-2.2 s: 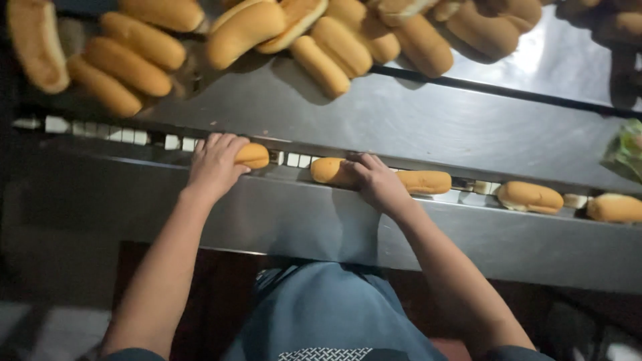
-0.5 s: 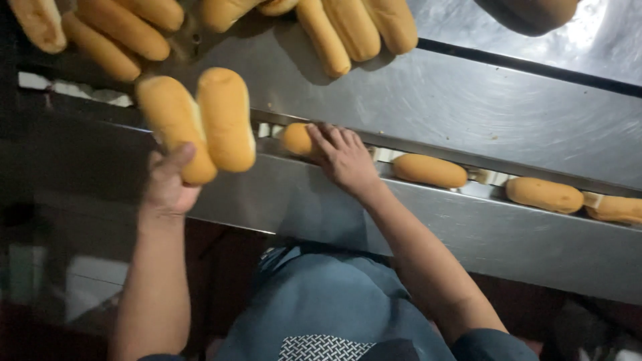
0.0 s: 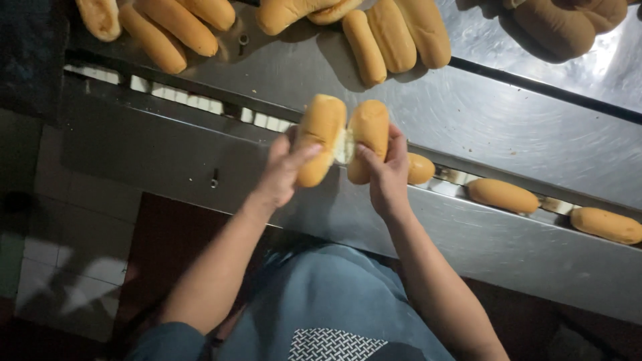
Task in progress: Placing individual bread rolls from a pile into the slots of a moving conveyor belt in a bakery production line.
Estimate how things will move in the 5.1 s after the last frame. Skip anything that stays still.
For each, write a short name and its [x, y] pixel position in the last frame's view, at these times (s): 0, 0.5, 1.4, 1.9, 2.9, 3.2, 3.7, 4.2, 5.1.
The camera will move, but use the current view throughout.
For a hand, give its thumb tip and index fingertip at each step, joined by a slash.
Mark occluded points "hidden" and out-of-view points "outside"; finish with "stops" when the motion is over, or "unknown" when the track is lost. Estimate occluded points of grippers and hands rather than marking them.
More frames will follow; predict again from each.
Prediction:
golden bread roll: [319, 138] [267, 125] [510, 213] [510, 213] [510, 213] [510, 213] [510, 213] [510, 213] hidden
golden bread roll: [368, 138] [338, 149] [590, 229] [590, 229] [590, 229] [590, 229] hidden hidden hidden
golden bread roll: [425, 28] [425, 28] [485, 7] [356, 130] [418, 182] stops
golden bread roll: [392, 34] [392, 34] [402, 52] [263, 89] [236, 120] [234, 125] [302, 118] [539, 195] [539, 195]
golden bread roll: [364, 47] [364, 47] [375, 82] [285, 116] [375, 136] [318, 142] [619, 217] stops
golden bread roll: hidden hidden hidden hidden hidden hidden hidden [413, 21] [336, 148]
golden bread roll: [289, 12] [289, 12] [289, 12] [289, 12] [289, 12] [289, 12] [289, 12] outside [238, 154]
golden bread roll: [336, 10] [336, 10] [336, 10] [336, 10] [336, 10] [336, 10] [336, 10] outside [267, 142]
left hand: [316, 144]/[312, 129] [263, 124]/[266, 114] [401, 46]/[387, 30] [238, 92]/[245, 75] [234, 115]/[225, 108] [241, 117]/[239, 106] [293, 115]/[288, 103] [307, 8]/outside [258, 150]/[251, 140]
right hand: [363, 146]/[386, 122] [343, 164]/[344, 142] [469, 10]/[472, 15] [346, 151]/[355, 120] [368, 125]/[379, 115] [319, 155]/[315, 132] [370, 29]/outside [414, 58]/[412, 57] [335, 159]/[339, 138]

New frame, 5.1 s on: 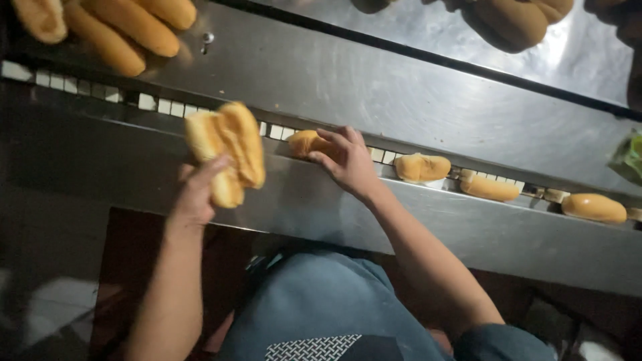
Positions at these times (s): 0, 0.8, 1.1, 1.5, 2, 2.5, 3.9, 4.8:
golden bread roll: [316, 145] [430, 158] [430, 158] [430, 158] [430, 158] [430, 158] hidden hidden
golden bread roll: [213, 158] [221, 112] [252, 128] [291, 128] stops
golden bread roll: [244, 143] [311, 137] [329, 141] [474, 157] [474, 157] [474, 157] [474, 157] hidden
golden bread roll: hidden hidden hidden outside outside [188, 106] [378, 141] [378, 141]
golden bread roll: hidden hidden hidden outside outside [334, 24] [608, 236] [608, 236]
golden bread roll: hidden hidden hidden hidden hidden hidden [499, 30] [331, 148]
golden bread roll: hidden hidden hidden hidden hidden hidden [541, 34] [432, 73]
left hand: [234, 152]/[226, 143] [229, 122]/[222, 101] [254, 137]/[255, 118] [307, 32]/outside [324, 10]/outside [195, 135]/[178, 98] unknown
right hand: [316, 157]/[318, 135] [309, 158]/[309, 124] [332, 156]/[331, 131] outside [373, 64]/[393, 28] [358, 78]/[371, 50] [471, 72]/[494, 49] [331, 167]/[332, 135]

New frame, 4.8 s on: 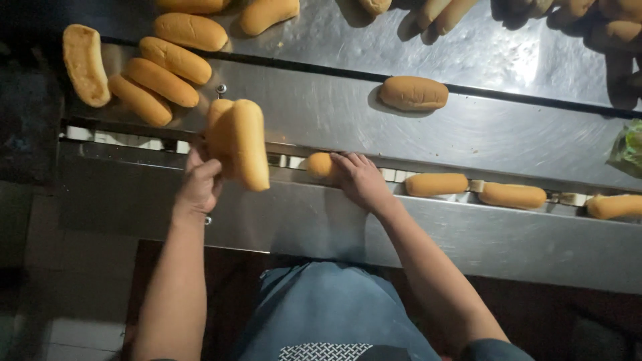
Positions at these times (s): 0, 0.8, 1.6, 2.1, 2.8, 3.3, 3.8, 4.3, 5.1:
golden bread roll: [329, 165] [522, 164] [522, 164] [522, 164] [522, 164] hidden hidden hidden hidden
golden bread roll: [413, 93] [413, 93] [411, 80] [329, 132] [315, 162] [450, 148] stops
golden bread roll: [223, 135] [229, 140] [448, 183] [448, 183] [448, 183] [448, 183] [448, 183] [448, 183] hidden
golden bread roll: [251, 143] [333, 132] [439, 160] [439, 160] [439, 160] [439, 160] [439, 160] hidden hidden
golden bread roll: [160, 82] [160, 82] [160, 82] [201, 117] [234, 158] [301, 145] [365, 144] stops
golden bread roll: hidden hidden hidden hidden hidden [432, 10] [403, 37] [239, 122] [263, 126]
golden bread roll: hidden hidden hidden hidden hidden [456, 10] [424, 20] [316, 126] [366, 123]
left hand: [226, 165]/[219, 133] [224, 143]/[221, 133] [242, 92]/[232, 79] [204, 108]/[181, 79] [250, 170]/[267, 161] [299, 170]/[306, 153] [335, 116]/[325, 102] [255, 120]/[251, 115] [268, 150]/[263, 129]
right hand: [333, 185]/[331, 156] [347, 131]/[346, 127] [414, 109]/[418, 65] [334, 160]/[343, 135] [338, 174]/[342, 144] [455, 23]/[473, 27] [399, 50]/[430, 26] [326, 158]/[330, 125] [370, 123]/[369, 101]

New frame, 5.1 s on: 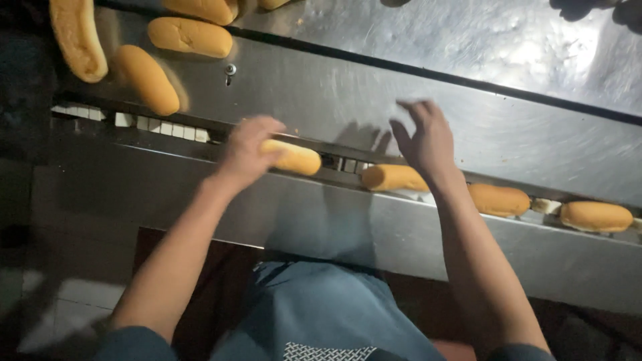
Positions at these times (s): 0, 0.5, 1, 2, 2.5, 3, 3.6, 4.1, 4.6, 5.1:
golden bread roll: [289, 157] outside outside outside outside outside outside outside hidden hidden
golden bread roll: [146, 79] [140, 75] [176, 87] [310, 165] [376, 174] stops
golden bread roll: hidden hidden [373, 54] [408, 181] [570, 220] [570, 220] [570, 220] [570, 220] [570, 220] hidden
golden bread roll: hidden hidden [432, 29] [425, 34] [415, 35] [448, 106] [369, 170] [428, 183] [502, 198] [502, 198]
golden bread roll: hidden hidden outside outside [472, 5] [494, 69] stops
golden bread roll: hidden hidden hidden [374, 51] [374, 51] [364, 40] [269, 122] [341, 193] [279, 157] [346, 173]
golden bread roll: hidden hidden hidden [413, 61] [413, 61] [398, 40] [277, 83] [434, 178] [406, 186] [450, 190]
left hand: [282, 148]/[278, 124] [177, 93]/[143, 68] [182, 105]/[154, 80] [294, 180]/[317, 149] [362, 140]/[369, 104] [369, 56]/[376, 28] [259, 118]/[261, 100] [329, 190]/[337, 177] [257, 150]/[251, 139] [348, 183]/[344, 160]

